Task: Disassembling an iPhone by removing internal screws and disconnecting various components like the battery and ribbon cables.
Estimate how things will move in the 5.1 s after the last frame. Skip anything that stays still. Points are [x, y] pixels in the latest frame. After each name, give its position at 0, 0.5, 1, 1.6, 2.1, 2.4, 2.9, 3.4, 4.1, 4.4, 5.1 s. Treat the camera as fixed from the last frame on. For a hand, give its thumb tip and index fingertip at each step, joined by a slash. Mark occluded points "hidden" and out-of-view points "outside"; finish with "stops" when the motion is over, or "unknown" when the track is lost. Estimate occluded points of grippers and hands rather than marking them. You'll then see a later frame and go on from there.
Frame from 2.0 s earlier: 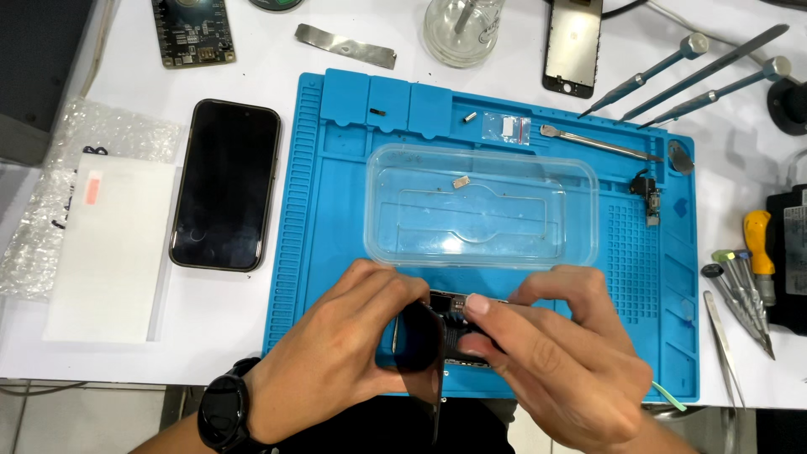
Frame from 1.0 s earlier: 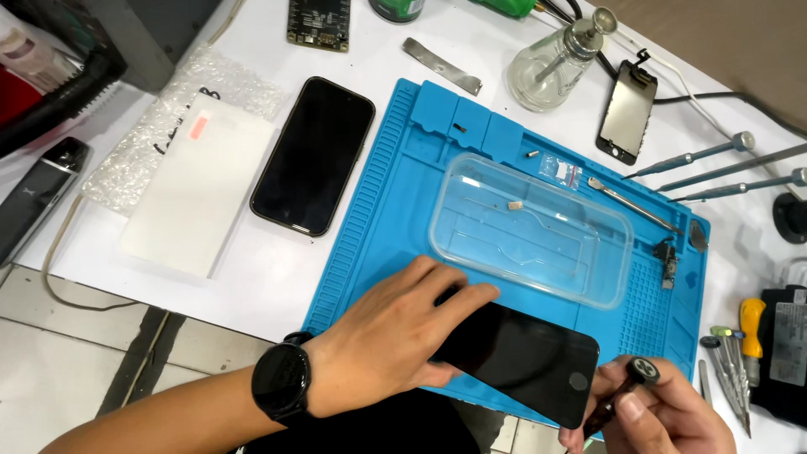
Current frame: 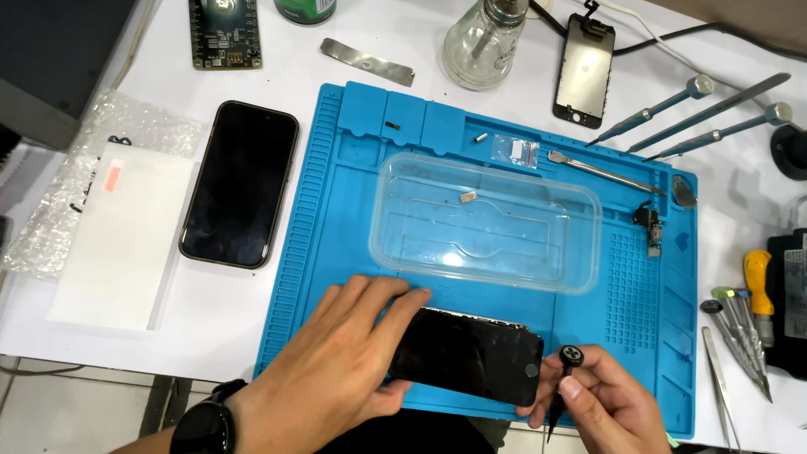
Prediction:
opened black iPhone: [454, 353] [466, 359] [468, 361] [464, 360] [463, 362] [464, 361] [472, 364] [483, 376] [479, 352] stops
dark precision screwdriver with spiral grip: [560, 393] [561, 404] [557, 406] [558, 402] [557, 403] [556, 403] [573, 409] [663, 415] [729, 330] [667, 246] [599, 201]
left hand: [391, 375]/[426, 292] [389, 384]/[435, 317] [377, 378]/[436, 323] [386, 376]/[436, 315] [383, 379]/[427, 325] [385, 378]/[432, 320] [406, 385]/[442, 313] [458, 414]/[491, 327] [486, 443]/[470, 320] [471, 404]/[455, 320] [477, 395]/[482, 325]
right hand: [566, 382]/[551, 362] [567, 397]/[550, 376] [562, 398]/[545, 376] [562, 393]/[546, 376] [562, 393]/[547, 377] [561, 392]/[544, 374] [580, 403]/[566, 393] [683, 421]/[670, 400] [689, 322]/[801, 298] [622, 249]/[732, 218] [567, 209]/[632, 178]

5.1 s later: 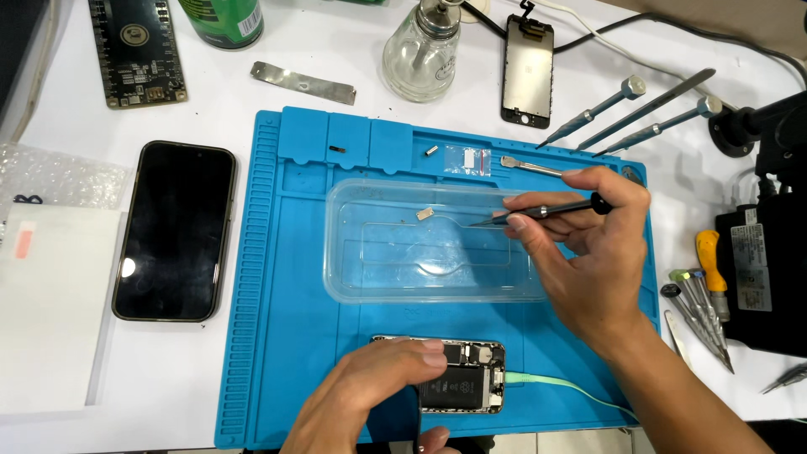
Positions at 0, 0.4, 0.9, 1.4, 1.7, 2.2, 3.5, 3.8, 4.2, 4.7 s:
opened black iPhone: [435, 382] [433, 397] [434, 409] [429, 412] [428, 413] [429, 413] [433, 412] [432, 414] [431, 413] [430, 407]
dark precision screwdriver with spiral grip: [542, 212] [627, 331] [630, 424] [619, 428] [615, 429] [615, 432] [618, 432] [613, 429] [613, 430] [621, 431]
left hand: [442, 427]/[439, 355] [464, 437]/[440, 385] [470, 446]/[454, 435] [461, 444]/[453, 439] [461, 442]/[453, 441] [462, 442]/[453, 438] [466, 446]/[451, 436] [462, 450]/[449, 439] [457, 448]/[453, 438] outside/[458, 424]
right hand: [514, 221]/[569, 188] [612, 326]/[709, 298] [617, 431]/[728, 385] [599, 442]/[700, 393] [595, 443]/[697, 389] [596, 450]/[696, 401] [596, 448]/[698, 408] [593, 446]/[682, 404] [596, 445]/[684, 403] [594, 445]/[704, 392]

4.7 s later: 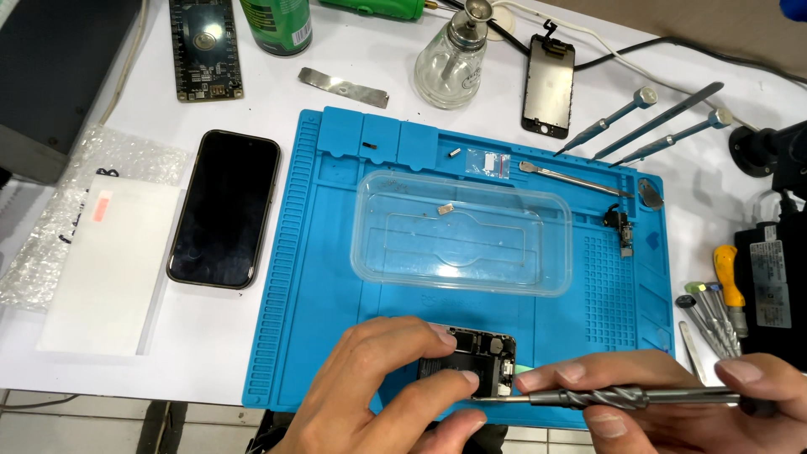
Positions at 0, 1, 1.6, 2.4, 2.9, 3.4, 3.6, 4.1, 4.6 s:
opened black iPhone: [446, 362] [428, 348] [420, 367] [410, 365] [418, 361] [436, 362] [441, 363] stops
dark precision screwdriver with spiral grip: [623, 397] [472, 357] [457, 359] [473, 346] [483, 338] [596, 379] [613, 395] [613, 406] [612, 407]
left hand: [482, 416]/[471, 377] [415, 421]/[459, 348] [391, 407]/[416, 306] [399, 414]/[409, 308] [408, 407]/[409, 314] [449, 410]/[430, 409] [466, 411]/[450, 398] [462, 407]/[449, 408] [457, 410]/[450, 407]
right hand: [598, 413]/[700, 357] [440, 373]/[484, 330] [426, 366]/[465, 341] [426, 380]/[418, 345] [462, 360]/[512, 298] [588, 389]/[699, 320] [609, 399]/[734, 329] [601, 413]/[733, 344] [597, 418]/[726, 345]

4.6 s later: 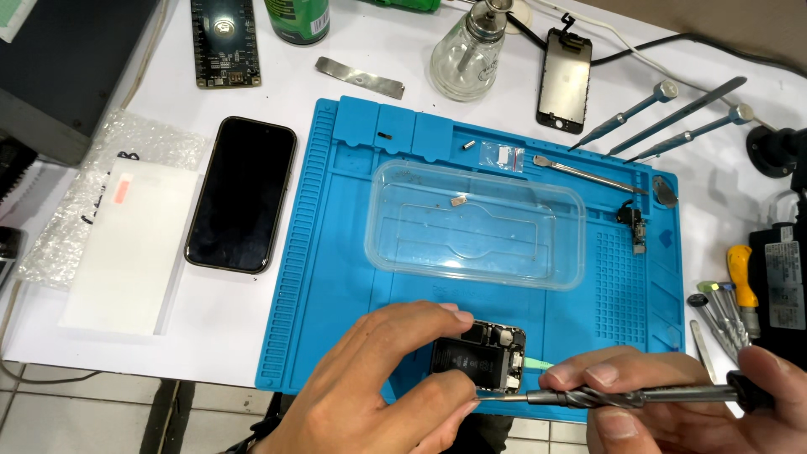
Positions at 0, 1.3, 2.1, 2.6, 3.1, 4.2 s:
opened black iPhone: [453, 356] [452, 354] [446, 348] [432, 362] [427, 360] [422, 358]
dark precision screwdriver with spiral grip: [625, 399] [623, 400] [532, 358] [463, 342] [456, 345] hidden
left hand: [470, 396]/[464, 393] [470, 394]/[463, 390] [422, 396]/[482, 346] [426, 410]/[413, 281] [425, 414]/[426, 303] [422, 415]/[425, 304]
right hand: [610, 409]/[744, 339] [605, 413]/[744, 354] [519, 373]/[620, 334] [443, 357]/[502, 323] [436, 353]/[484, 335] [430, 371]/[436, 346]

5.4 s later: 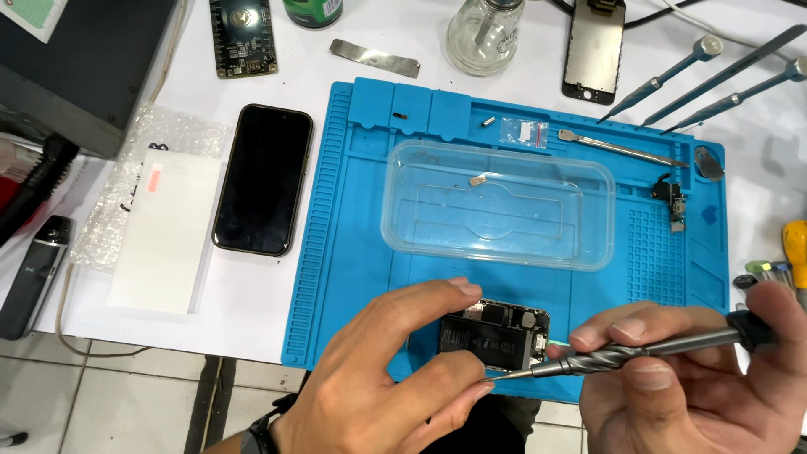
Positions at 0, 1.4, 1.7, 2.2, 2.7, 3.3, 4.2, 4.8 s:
opened black iPhone: [469, 335] [467, 332] [467, 332] [468, 331] [462, 328] [452, 338] [449, 338] [436, 346]
dark precision screwdriver with spiral grip: [625, 354] [627, 361] [627, 361] [628, 361] [632, 358] [512, 320] [507, 321] hidden
left hand: [485, 376]/[467, 366] [482, 378]/[463, 369] [480, 376]/[464, 367] [480, 376]/[468, 367] [453, 382]/[488, 332] [422, 395]/[465, 302] [418, 394]/[464, 304] [415, 397]/[461, 306]
right hand: [640, 356]/[765, 294] [643, 365]/[773, 302] [644, 366]/[770, 304] [641, 364]/[766, 305] [642, 332]/[779, 302] [490, 332]/[545, 298] [478, 328]/[529, 300] [469, 382]/[456, 345]

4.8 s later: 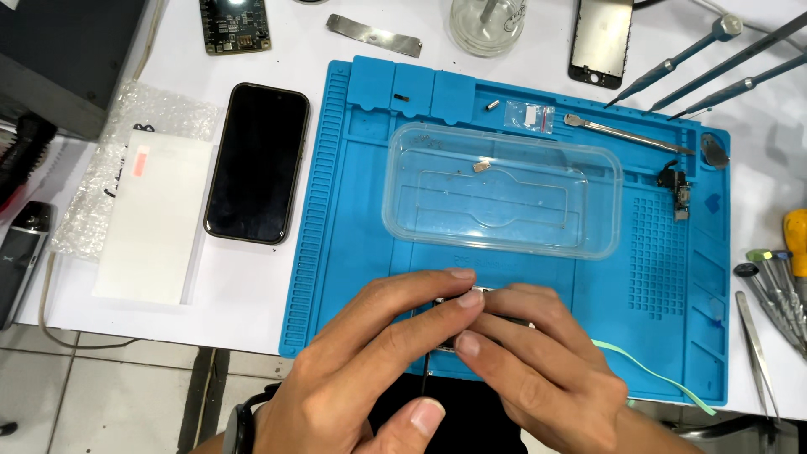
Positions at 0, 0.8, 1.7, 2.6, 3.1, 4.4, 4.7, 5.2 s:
opened black iPhone: [449, 340] [445, 343] [452, 342] [505, 310] [496, 310] [467, 326] [468, 327] [470, 319]
dark precision screwdriver with spiral grip: hidden hidden hidden [688, 243] [672, 239] [647, 355] [651, 359] [655, 357]
left hand: [430, 396]/[474, 297] [435, 398]/[474, 299] [441, 397]/[475, 301] [488, 365]/[496, 363] [489, 353]/[484, 367] [487, 362]/[472, 356] [485, 362]/[473, 355] [501, 381]/[492, 328]
right hand: [478, 376]/[465, 337] [478, 363]/[457, 338] [477, 371]/[461, 334] [645, 240]/[768, 226] [628, 237]/[737, 224] [620, 361]/[770, 321] [618, 356]/[779, 332] [621, 357]/[779, 336]

